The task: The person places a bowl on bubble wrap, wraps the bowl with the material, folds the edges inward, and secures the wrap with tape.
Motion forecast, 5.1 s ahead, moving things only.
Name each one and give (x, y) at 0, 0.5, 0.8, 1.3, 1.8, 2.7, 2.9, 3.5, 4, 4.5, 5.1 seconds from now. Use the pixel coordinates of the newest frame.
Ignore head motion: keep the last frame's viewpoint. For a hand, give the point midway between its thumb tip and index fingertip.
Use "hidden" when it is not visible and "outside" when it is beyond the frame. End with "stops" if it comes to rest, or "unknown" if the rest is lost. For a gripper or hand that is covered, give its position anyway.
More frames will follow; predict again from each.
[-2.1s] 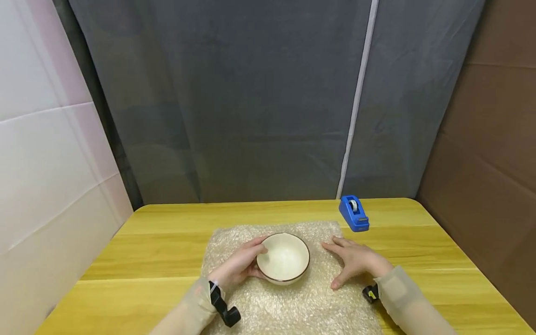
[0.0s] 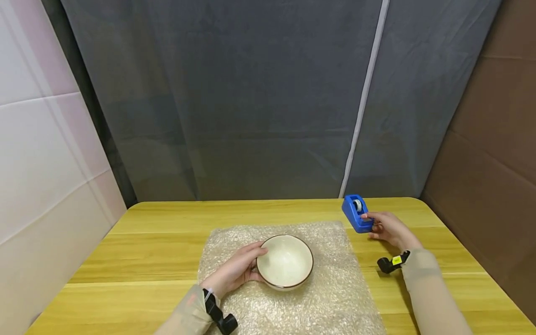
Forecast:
right hand: (351, 214) (353, 214) (353, 213) (354, 211) (353, 214) (358, 223) (357, 225) (358, 227) (359, 227) (357, 231) (356, 237)

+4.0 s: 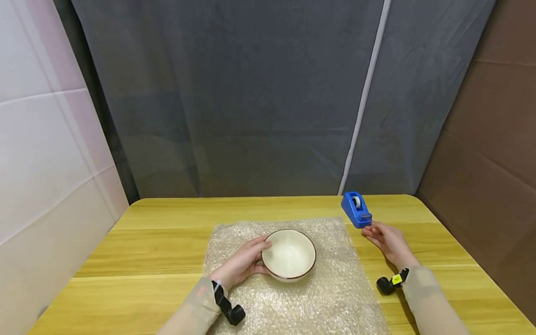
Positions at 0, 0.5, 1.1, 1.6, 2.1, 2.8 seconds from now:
right hand: (358, 223) (357, 226) (355, 232) (355, 234) (359, 237) (349, 222)

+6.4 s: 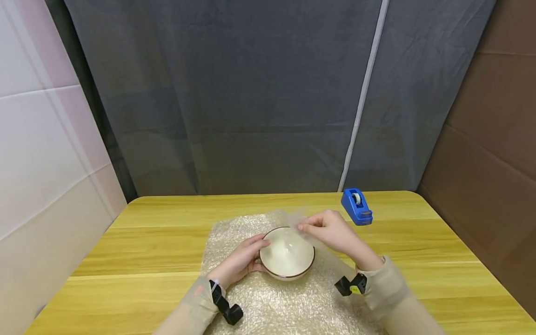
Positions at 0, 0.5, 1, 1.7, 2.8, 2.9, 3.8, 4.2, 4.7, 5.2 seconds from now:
bubble wrap sheet: (285, 277) (281, 279) (280, 280) (280, 280) (278, 285) (277, 285) (280, 284) (277, 282) (260, 278) (261, 276)
left hand: (260, 238) (259, 238) (260, 238) (260, 234) (270, 281) (270, 282) (269, 283) (268, 283) (266, 282) (278, 266)
right hand: (288, 231) (273, 257) (276, 264) (276, 266) (268, 259) (272, 257) (317, 282) (313, 286) (300, 254) (283, 242)

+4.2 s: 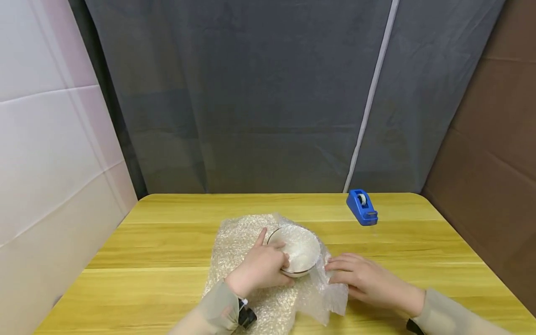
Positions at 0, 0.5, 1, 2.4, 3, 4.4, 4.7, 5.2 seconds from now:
bubble wrap sheet: (285, 277) (269, 273) (270, 271) (269, 269) (269, 273) (261, 267) (261, 265) (268, 265)
left hand: (276, 278) (274, 278) (286, 263) (267, 270) (262, 259) (232, 217) (232, 208) (257, 205)
right hand: (320, 282) (308, 251) (291, 239) (287, 260) (284, 264) stops

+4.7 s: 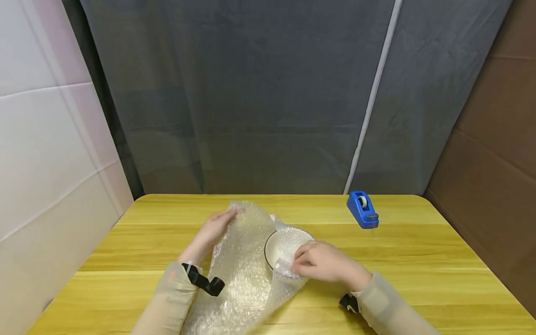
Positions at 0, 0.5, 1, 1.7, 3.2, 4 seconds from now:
bubble wrap sheet: (258, 270) (264, 271) (275, 277) (274, 280) stops
left hand: (228, 210) (254, 208) (278, 242) (283, 254) (288, 252) (287, 254)

